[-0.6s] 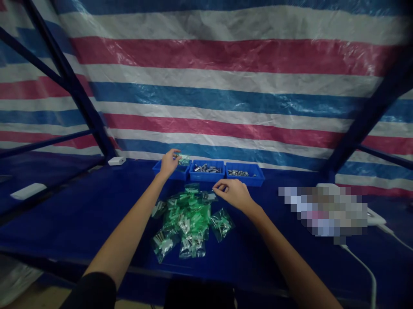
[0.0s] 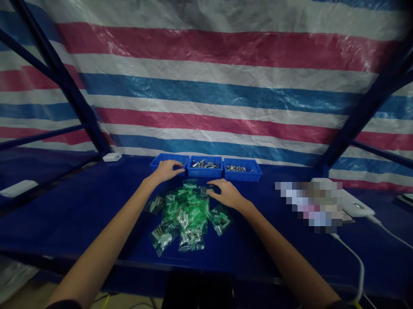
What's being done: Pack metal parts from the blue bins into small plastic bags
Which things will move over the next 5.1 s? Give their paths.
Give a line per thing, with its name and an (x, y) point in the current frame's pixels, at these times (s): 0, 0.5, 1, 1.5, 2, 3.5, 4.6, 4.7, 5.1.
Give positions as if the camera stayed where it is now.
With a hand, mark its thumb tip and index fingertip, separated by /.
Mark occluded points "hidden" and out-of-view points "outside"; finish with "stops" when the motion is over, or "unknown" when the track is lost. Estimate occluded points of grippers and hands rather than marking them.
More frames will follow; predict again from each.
small green bag of metal parts: (204, 191) (212, 182) (218, 165) (216, 170) (173, 160) (176, 163) hidden hidden hidden
small green bag of metal parts: (220, 220) (220, 220) (220, 220) (220, 220) (223, 221) (221, 169) (181, 165) (179, 165) (174, 165)
left hand: (184, 170)/(184, 168) (205, 166)/(202, 159) (214, 166)/(210, 159) (211, 172)/(210, 178) (170, 158)/(166, 151) (218, 174)/(216, 169) (178, 163)/(177, 162) (182, 164)/(179, 159) (210, 169)/(213, 172)
right hand: (208, 191)/(206, 184) (210, 187)/(209, 174) (213, 171)/(215, 165) (218, 174)/(218, 176) (220, 218)/(212, 197) (224, 172)/(227, 168) (208, 190)/(207, 187) (199, 204)/(200, 191) (205, 192)/(210, 187)

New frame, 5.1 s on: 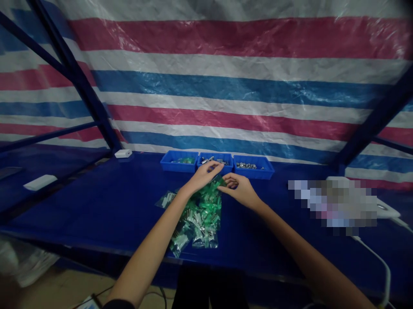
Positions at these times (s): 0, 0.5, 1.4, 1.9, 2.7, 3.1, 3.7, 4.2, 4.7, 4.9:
small green bag of metal parts: (218, 183) (223, 179) (189, 159) (189, 159) (189, 159) (189, 159) hidden hidden hidden hidden
small green bag of metal parts: hidden hidden hidden (219, 182) (227, 169) (232, 173) (187, 158) stops
small green bag of metal parts: hidden hidden hidden hidden hidden hidden hidden (229, 185) (225, 178) (225, 175)
pile of green plastic bags: (199, 216) (199, 216) (199, 216) (200, 205) (207, 200) stops
left hand: (223, 165)/(224, 168) (226, 178)/(230, 173) (201, 166)/(195, 150) (226, 216)/(223, 186) (230, 173)/(228, 170) (226, 171)/(228, 173) (187, 155)/(185, 155) (231, 172)/(229, 174) (230, 176)/(227, 176) (228, 172)/(222, 166)
right hand: (218, 188)/(222, 183) (232, 175)/(231, 181) (217, 191)/(216, 182) (219, 192)/(219, 179) (230, 172)/(229, 163) (234, 172)/(235, 169) (229, 177)/(227, 175) (224, 189)/(226, 188) (231, 173)/(229, 176) (234, 169)/(230, 169)

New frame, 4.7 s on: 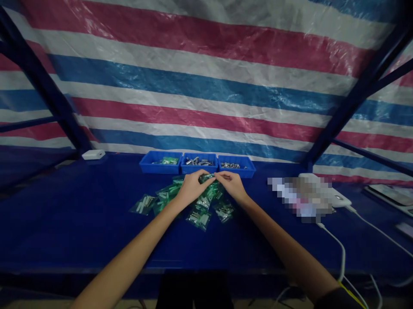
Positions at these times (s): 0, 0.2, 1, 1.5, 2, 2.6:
small green bag of metal parts: (209, 179) (210, 177) (210, 176) (188, 161) (169, 161) (172, 160)
left hand: (214, 178)/(211, 178) (212, 174)/(207, 168) (202, 179)/(206, 186) (186, 160)/(183, 157) (163, 159)/(162, 148) (169, 159)/(163, 154)
right hand: (215, 175)/(214, 177) (218, 171)/(215, 171) (218, 181)/(214, 186) (210, 181)/(209, 171) (209, 182)/(207, 175) (210, 181)/(206, 176)

